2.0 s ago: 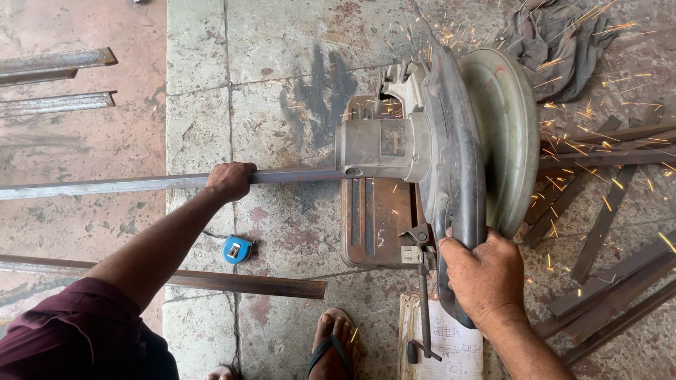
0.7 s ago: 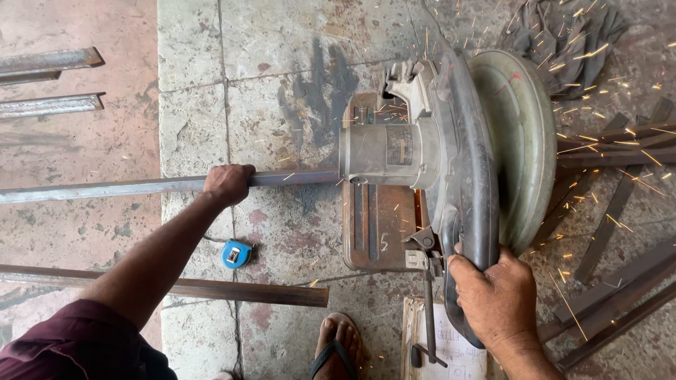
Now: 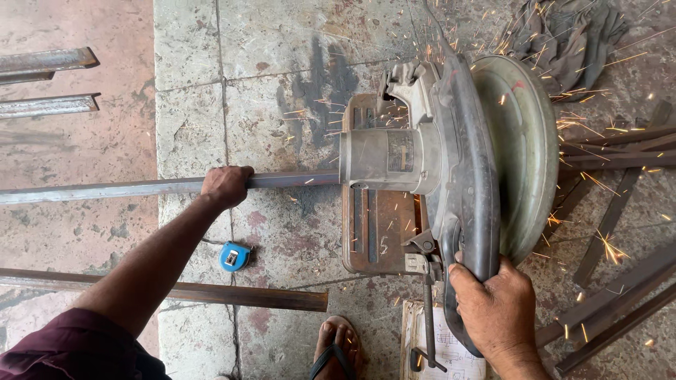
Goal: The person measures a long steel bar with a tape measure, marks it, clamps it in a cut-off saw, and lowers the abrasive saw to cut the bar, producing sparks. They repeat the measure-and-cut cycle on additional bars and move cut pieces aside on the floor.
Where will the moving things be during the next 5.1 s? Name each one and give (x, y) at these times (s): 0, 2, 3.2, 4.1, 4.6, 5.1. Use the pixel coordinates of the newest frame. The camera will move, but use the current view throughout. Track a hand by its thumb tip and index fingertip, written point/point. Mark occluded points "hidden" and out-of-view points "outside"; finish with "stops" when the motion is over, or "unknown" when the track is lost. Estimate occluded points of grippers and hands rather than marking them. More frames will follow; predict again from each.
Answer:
abrasive cut-off saw head: (459, 158) (496, 51) stops
grey steel angle bar: (254, 182) (218, 184) (218, 184) (330, 190) (329, 189) (342, 190)
cut steel angle piece: hidden (559, 160) (584, 198) (660, 277) stops
left hand: (242, 179)/(249, 182) (227, 178)/(227, 181) (168, 185)/(162, 186) (152, 229)/(156, 190) (165, 202)/(162, 197) (220, 195)/(225, 188)
right hand: (453, 268)/(457, 263) (610, 190)/(647, 185) (522, 212)/(527, 213) (465, 268)/(473, 263) (437, 276)/(440, 267) (373, 288)/(374, 275)

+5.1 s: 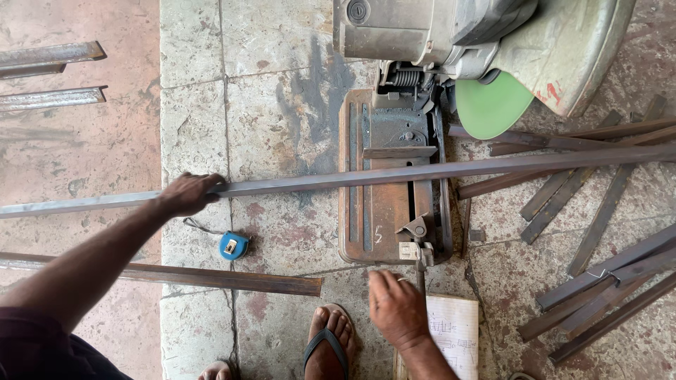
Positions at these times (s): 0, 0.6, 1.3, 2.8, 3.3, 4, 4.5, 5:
blue tape measure: (232, 246) (232, 246) (235, 257) (283, 222) (300, 242) (294, 220) (292, 204) (263, 200)
left hand: (223, 192)/(227, 185) (238, 259)/(258, 238) (240, 266)/(243, 270) (296, 237)/(291, 236) (313, 257)/(313, 229) (306, 220)/(299, 226) (305, 207)/(297, 211) (278, 206)/(264, 211)
right hand: (372, 283)/(373, 271) (332, 308)/(336, 306) (348, 309)/(350, 305) (335, 231)/(330, 233) (320, 239)/(321, 243) (401, 208)/(392, 218) (432, 187)/(422, 199) (491, 168)/(479, 176)

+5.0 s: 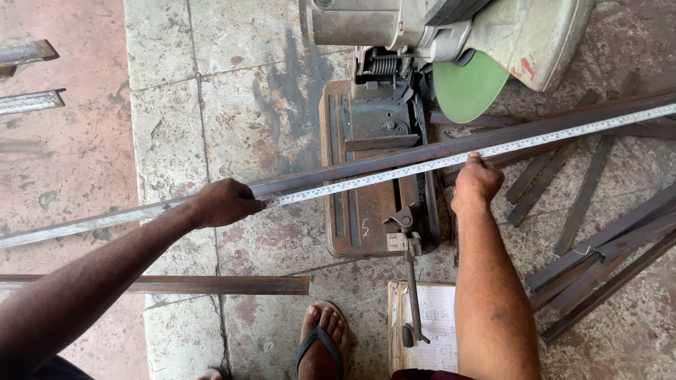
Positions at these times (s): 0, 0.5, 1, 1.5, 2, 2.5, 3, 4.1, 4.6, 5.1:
grey steel angle bar: (338, 172) (338, 172) (338, 172) (338, 172) (338, 172) (338, 172) (338, 172) (338, 172) (302, 183) (291, 188)
blue tape measure: (247, 201) (253, 198) (255, 195) (190, 196) (165, 199) (152, 200) (156, 201) (157, 204) (209, 241) (217, 249)
left hand: (264, 205)/(250, 212) (270, 204)/(257, 211) (270, 198)/(256, 207) (211, 197)/(202, 200) (194, 203)/(180, 205) (181, 202)/(173, 202) (184, 204)/(176, 199) (183, 210)/(176, 208) (241, 255)/(242, 240) (260, 262)/(262, 248)
right hand: (475, 154)/(464, 164) (477, 147)/(467, 154) (452, 169)/(444, 169) (257, 193)/(262, 202) (222, 207)/(221, 212) (191, 202)/(190, 203) (183, 201)/(183, 201) (186, 194)/(184, 196) (198, 204)/(196, 199) (215, 185)/(217, 188)

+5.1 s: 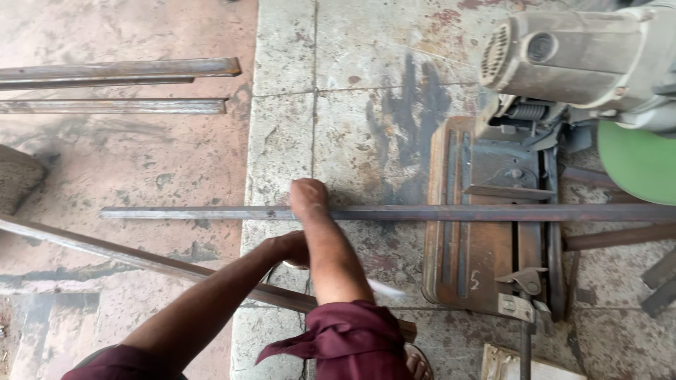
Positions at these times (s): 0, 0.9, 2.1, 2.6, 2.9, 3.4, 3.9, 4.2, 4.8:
abrasive cut-off saw head: (607, 79) (607, 79) (607, 79) (610, 104) (611, 115) (613, 130) (600, 178) (592, 183) (588, 187)
grey steel angle bar: (386, 213) (393, 210) (416, 204) (446, 200) (449, 202) (412, 199) (394, 193) (390, 193) (387, 193)
left hand: (323, 273)/(325, 258) (251, 222)/(252, 201) (319, 209)/(315, 202) (333, 202)/(312, 192) (368, 210)/(344, 204) (407, 206)/(381, 200) (419, 202)/(390, 195) stops
right hand: (295, 189)/(295, 192) (449, 196)/(441, 201) unknown

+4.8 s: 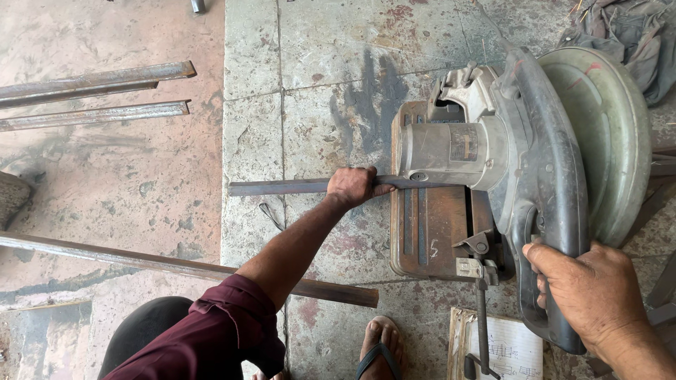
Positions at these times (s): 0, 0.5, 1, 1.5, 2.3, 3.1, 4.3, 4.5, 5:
abrasive cut-off saw head: (539, 158) (537, 158) (541, 165) (553, 165) (571, 168) (567, 170) (555, 172) (553, 173) (545, 172)
left hand: (392, 191)/(368, 184) (369, 198)/(348, 185) (372, 199)/(353, 183) (378, 200)/(359, 182) (385, 200)/(366, 183) (384, 201)/(365, 182) (382, 200)/(364, 182) (380, 199)/(362, 182) (376, 197)/(362, 183)
right hand: (530, 254)/(543, 270) (531, 256)/(540, 271) (539, 264)/(548, 277) (555, 273)/(559, 273) (584, 279)/(582, 277) (578, 284)/(579, 277) (563, 287)/(563, 283) (560, 287)/(557, 282) (550, 288)/(548, 284)

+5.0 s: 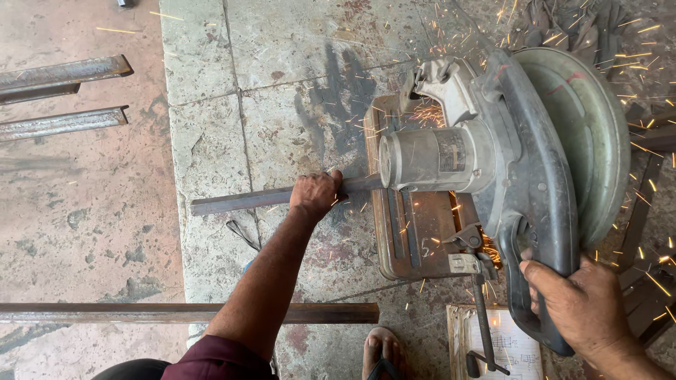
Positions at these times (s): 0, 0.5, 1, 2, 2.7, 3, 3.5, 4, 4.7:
abrasive cut-off saw head: (515, 158) (537, 139) (550, 90) (531, 40) stops
grey steel angle bar: (322, 190) (313, 196) (303, 198) stops
long cut steel angle piece: hidden hidden (490, 161) (574, 149) (598, 188) (589, 199) stops
rusty brown steel angle bar: (188, 313) (188, 313) (188, 313) (188, 313) (188, 313) (190, 316) (203, 330) (196, 329) (183, 316)
left hand: (347, 198)/(331, 185) (318, 204)/(307, 197) (312, 193)/(304, 145) (218, 253)/(213, 227) (185, 295)/(181, 266) (160, 330)/(162, 306) (172, 330)/(150, 323) (141, 316)/(130, 318) (89, 179)/(37, 112)
right hand: (527, 269)/(523, 265) (555, 217)/(607, 208) (556, 93)/(634, 32) (510, 202)/(502, 156) (530, 234)/(529, 209) (559, 227)/(583, 218) (312, 305)/(292, 283) (300, 306)/(295, 289) (329, 321)/(335, 285)

